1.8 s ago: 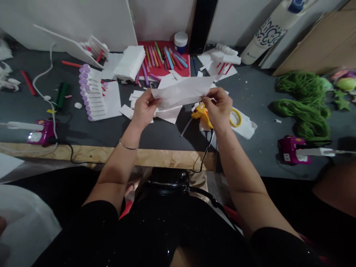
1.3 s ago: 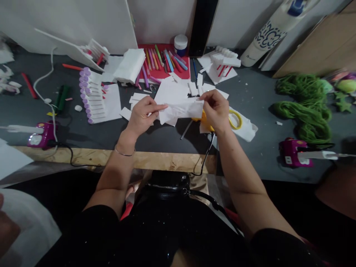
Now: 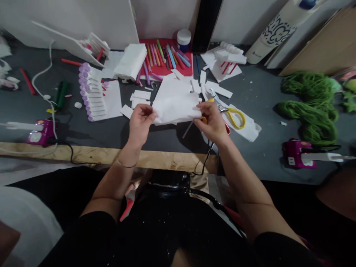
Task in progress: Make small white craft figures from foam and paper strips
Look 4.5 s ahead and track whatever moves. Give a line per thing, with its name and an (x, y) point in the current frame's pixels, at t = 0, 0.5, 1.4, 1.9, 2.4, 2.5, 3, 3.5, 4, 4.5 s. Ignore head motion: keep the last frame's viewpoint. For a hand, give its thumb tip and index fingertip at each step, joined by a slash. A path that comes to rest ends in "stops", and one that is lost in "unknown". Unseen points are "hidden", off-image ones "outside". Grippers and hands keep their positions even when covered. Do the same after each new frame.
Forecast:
white tissue paper: (176, 110) (173, 131) (173, 133) (173, 135) (174, 137) (175, 137) (176, 138) stops
yellow glue gun: (205, 117) (205, 117) (205, 109) (211, 112) (221, 111) stops
left hand: (160, 113)/(150, 111) (158, 139)/(157, 127) (156, 138)/(156, 126) (156, 137)/(156, 126) (158, 141)/(158, 128) (158, 140)/(158, 127) (163, 142)/(163, 136) (169, 149)/(171, 145) (159, 130)/(160, 131) (161, 128)/(161, 128)
right hand: (193, 119)/(195, 107) (188, 137)/(189, 123) (203, 122)/(197, 117) (216, 123)/(216, 117) (189, 146)/(189, 142) (188, 147)/(188, 146) (188, 150)/(188, 149) (185, 151)/(186, 149) (193, 138)/(194, 140) (194, 138)/(195, 139)

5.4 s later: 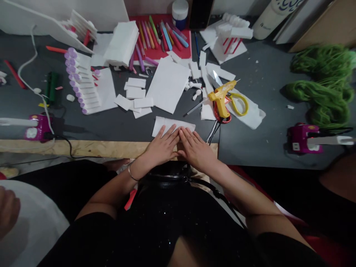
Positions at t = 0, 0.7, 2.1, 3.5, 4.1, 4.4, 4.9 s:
left hand: (180, 153)/(181, 132) (175, 141)/(173, 123) (171, 142)/(170, 123) (153, 121)/(152, 123) (182, 116)/(179, 119) stops
right hand: (178, 151)/(177, 132) (179, 147)/(177, 130) (188, 136)/(184, 128) (180, 113)/(183, 118) (183, 112)/(184, 112) (182, 113)/(184, 112) (180, 114)/(182, 113)

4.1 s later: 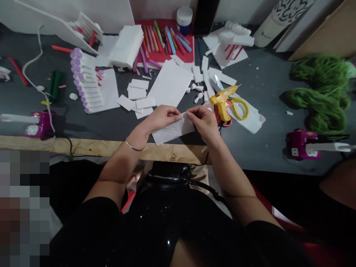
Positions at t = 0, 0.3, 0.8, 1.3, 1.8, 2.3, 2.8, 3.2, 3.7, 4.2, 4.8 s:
white tissue paper: (174, 130) (173, 130) (172, 131) (172, 131) (172, 131) (173, 128) (173, 125) (171, 111) (172, 115) (170, 115) (168, 117)
left hand: (183, 118)/(181, 121) (185, 116)/(182, 119) (185, 118)/(183, 120) (186, 117)/(184, 117) (184, 117)/(184, 117) (186, 115)/(182, 115) (188, 111)/(182, 112) (185, 96)/(181, 97) (184, 98)/(181, 99) (182, 98)/(181, 100) (180, 96)/(179, 98)
right hand: (185, 114)/(185, 114) (184, 115)/(185, 115) (182, 116)/(183, 115) (185, 116)/(185, 115) (187, 118)/(183, 117) (189, 114)/(184, 110) (185, 110)/(186, 113) (179, 96)/(183, 99) (182, 97)/(184, 100) (183, 98)/(184, 99) (184, 100)/(177, 100)

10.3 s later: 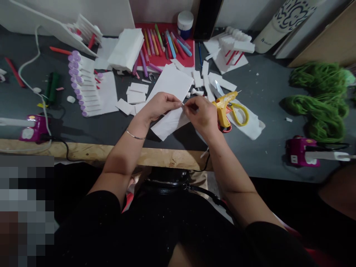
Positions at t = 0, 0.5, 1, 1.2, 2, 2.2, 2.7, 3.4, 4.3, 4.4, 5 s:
white tissue paper: (169, 123) (168, 122) (171, 123) (172, 123) (172, 124) (171, 125) (173, 125) (172, 122) (172, 121) (172, 122) (176, 120)

